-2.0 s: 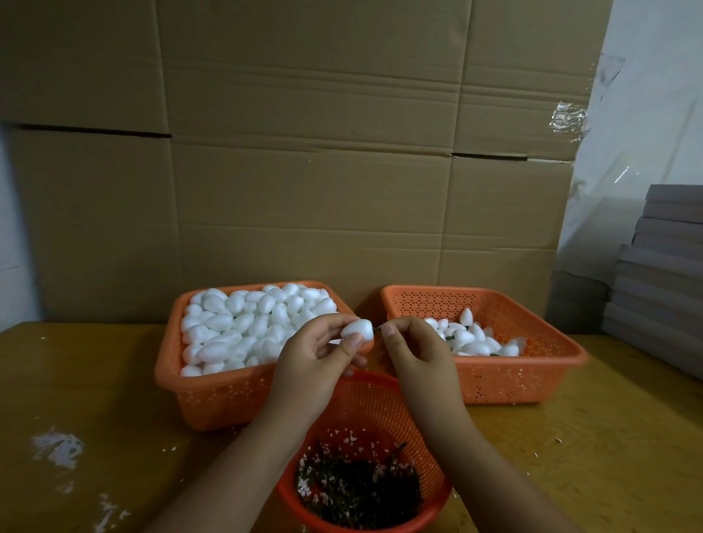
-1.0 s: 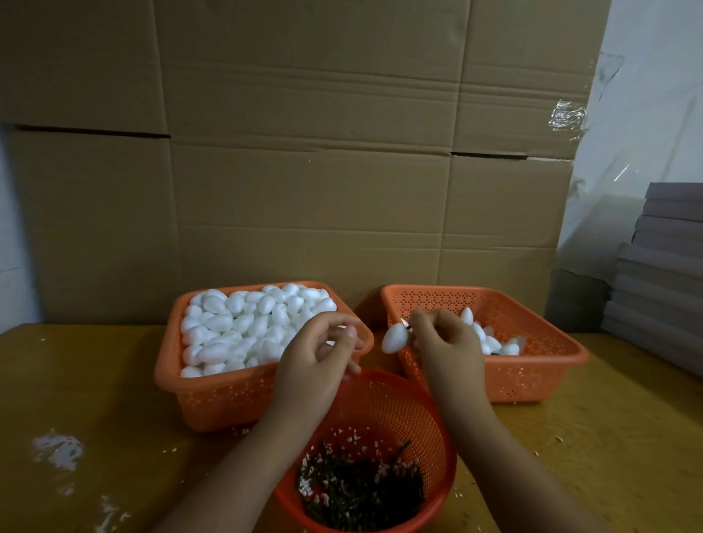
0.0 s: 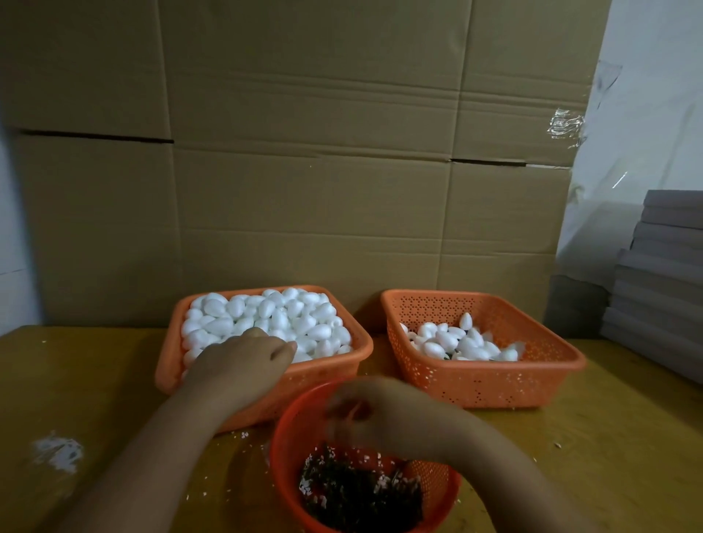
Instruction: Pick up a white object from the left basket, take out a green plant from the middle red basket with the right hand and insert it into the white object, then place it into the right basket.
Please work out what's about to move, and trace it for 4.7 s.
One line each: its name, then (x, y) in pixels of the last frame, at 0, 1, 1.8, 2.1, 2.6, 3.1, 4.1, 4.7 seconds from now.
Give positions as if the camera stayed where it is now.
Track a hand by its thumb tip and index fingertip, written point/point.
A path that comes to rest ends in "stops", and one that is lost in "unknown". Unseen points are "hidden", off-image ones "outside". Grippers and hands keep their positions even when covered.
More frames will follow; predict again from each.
white foam egg: hidden (360, 358) (365, 345) (363, 342) (353, 342) (359, 336) (356, 342) (353, 340)
left hand: (289, 344)/(289, 366) (359, 318)/(369, 364) (370, 353)/(373, 333) (365, 335)/(367, 318) (370, 344)/(362, 333) (375, 341)/(378, 324) (354, 354)/(380, 331) (373, 340)/(368, 327)
right hand: (324, 427)/(315, 416) (299, 464)/(287, 444) (302, 456)/(293, 428) (299, 464)/(289, 441) (300, 462)/(290, 440) (302, 460)/(294, 440) (301, 461)/(295, 436) (299, 463)/(289, 440)

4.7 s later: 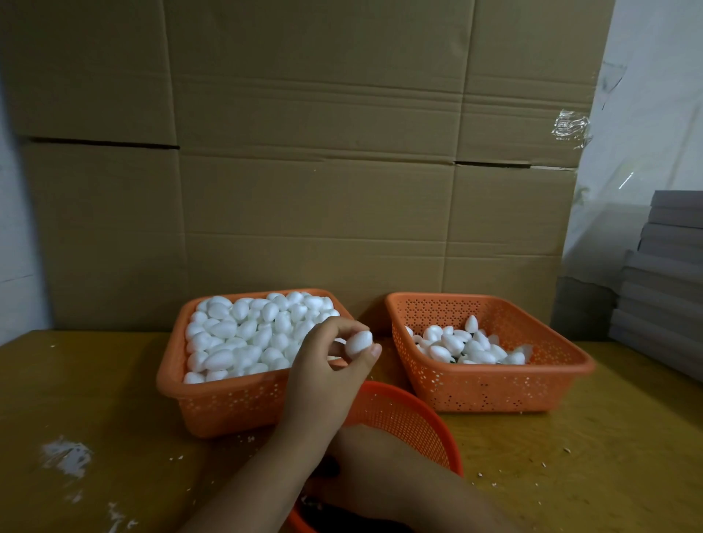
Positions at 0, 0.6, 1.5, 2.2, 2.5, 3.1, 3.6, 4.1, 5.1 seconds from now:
white foam egg: (359, 344) (349, 346) (342, 335) (349, 328) (343, 333) (348, 340) (347, 332) (345, 335) (350, 340)
left hand: (379, 344)/(374, 331) (361, 341)/(382, 331) (358, 340)/(365, 316) (356, 327)/(364, 307) (353, 324)/(350, 320) (352, 324)/(357, 343) (364, 333)/(347, 324) (347, 346)/(363, 321) (361, 345)/(364, 328)

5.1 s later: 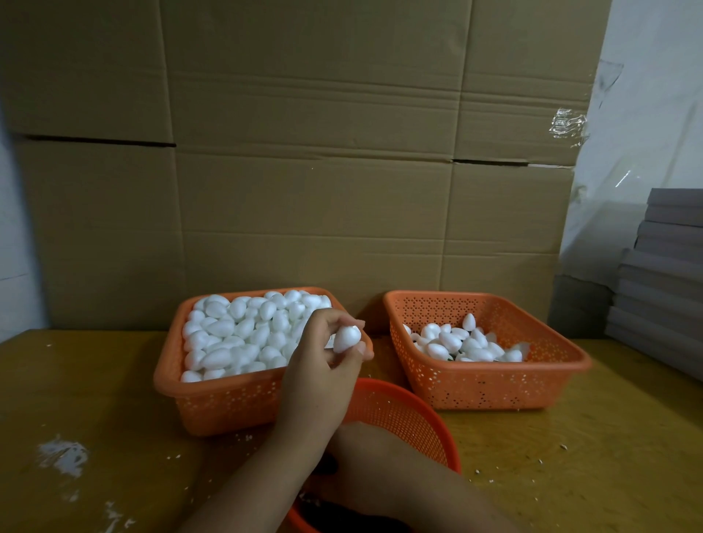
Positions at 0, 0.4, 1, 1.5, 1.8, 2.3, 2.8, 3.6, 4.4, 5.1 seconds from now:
white foam egg: (347, 339) (351, 329) (350, 334) (356, 329) (357, 332) (349, 330) (359, 331) (357, 333) (354, 331) (339, 323)
left hand: (359, 343)/(361, 326) (367, 326)/(366, 318) (372, 335)/(358, 328) (363, 326)/(363, 310) (365, 330)/(368, 330) (361, 322)/(355, 323) (363, 324)/(362, 323) (367, 342)/(360, 312) (364, 332)/(355, 324) (340, 322)/(341, 316)
right hand: (305, 464)/(298, 442) (305, 463)/(298, 443) (303, 469)/(294, 446) (304, 467)/(295, 446) (303, 466)/(296, 447) (304, 467)/(295, 448) (302, 467)/(293, 449) (302, 468)/(293, 447) (302, 466)/(293, 447) (325, 397)/(317, 393)

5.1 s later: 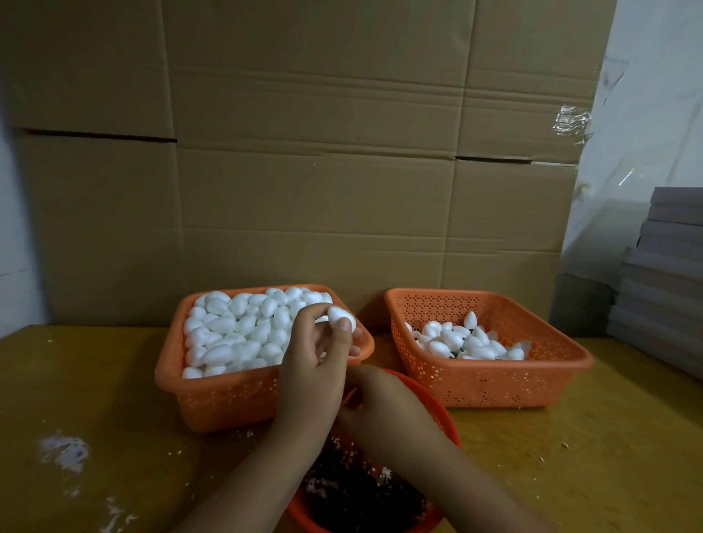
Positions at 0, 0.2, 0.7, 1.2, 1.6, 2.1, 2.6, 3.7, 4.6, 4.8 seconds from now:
white foam egg: (342, 320) (334, 317) (343, 324) (345, 326) (348, 328) (356, 331) (353, 332) (362, 322) (368, 322) (372, 326)
small green stem: hidden hidden (352, 342) (353, 344) (360, 342) hidden hidden (375, 330) (387, 328) (390, 327)
left hand: (342, 319)/(344, 313) (331, 314)/(341, 313) (337, 317)/(349, 317) (339, 316)/(352, 317) (343, 317)/(354, 317) (351, 322)/(366, 326) (345, 321)/(358, 325) (356, 315)/(361, 302) (374, 326)/(368, 303) (377, 328)/(371, 307)
right hand: (327, 394)/(319, 390) (339, 365)/(338, 372) (356, 346)/(349, 344) (359, 344)/(352, 344) (364, 339)/(358, 341) (365, 342)/(368, 342) (368, 345)/(369, 340) (380, 335)/(374, 332) (391, 321)/(380, 339) (396, 319)/(392, 352)

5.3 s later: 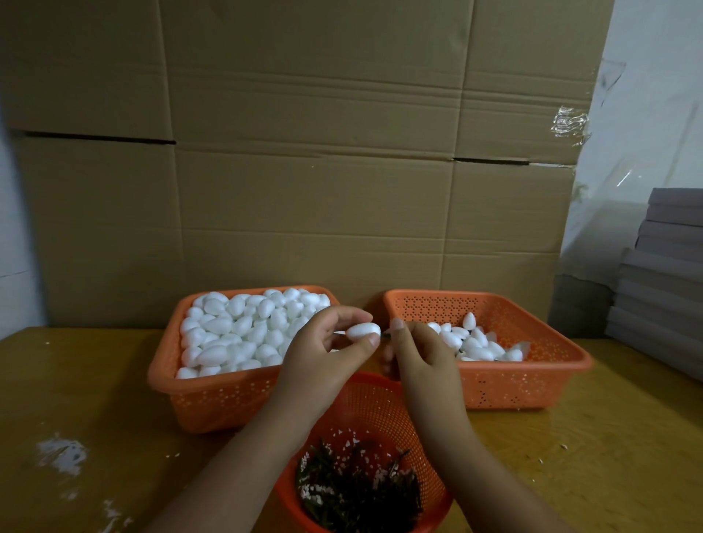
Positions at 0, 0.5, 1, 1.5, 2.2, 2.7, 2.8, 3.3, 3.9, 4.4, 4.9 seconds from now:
white foam egg: (364, 332) (367, 328) (373, 335) (370, 338) (369, 322) (355, 319) (356, 319) (360, 322) (366, 326) (367, 322) (372, 327)
small green stem: (386, 332) (387, 329) (389, 331) (368, 328) (373, 319) (377, 313) (379, 314) hidden hidden hidden hidden
left hand: (375, 334)/(374, 318) (376, 337)/(371, 311) (379, 339)/(378, 321) (382, 335)/(376, 331) (374, 324)/(370, 314) (364, 323)/(361, 313) (362, 325)/(361, 313) (372, 341)/(373, 329) (376, 333)/(373, 319) (367, 331)/(372, 304) (372, 322)/(378, 321)
right hand: (391, 321)/(384, 351) (393, 321)/(386, 342) (395, 318)/(393, 355) (389, 327)/(378, 327) (395, 322)/(375, 317) (390, 322)/(382, 312) (397, 323)/(384, 318) (366, 338)/(346, 319) (368, 330)/(361, 328) (371, 332)/(367, 315) (365, 332)/(373, 315)

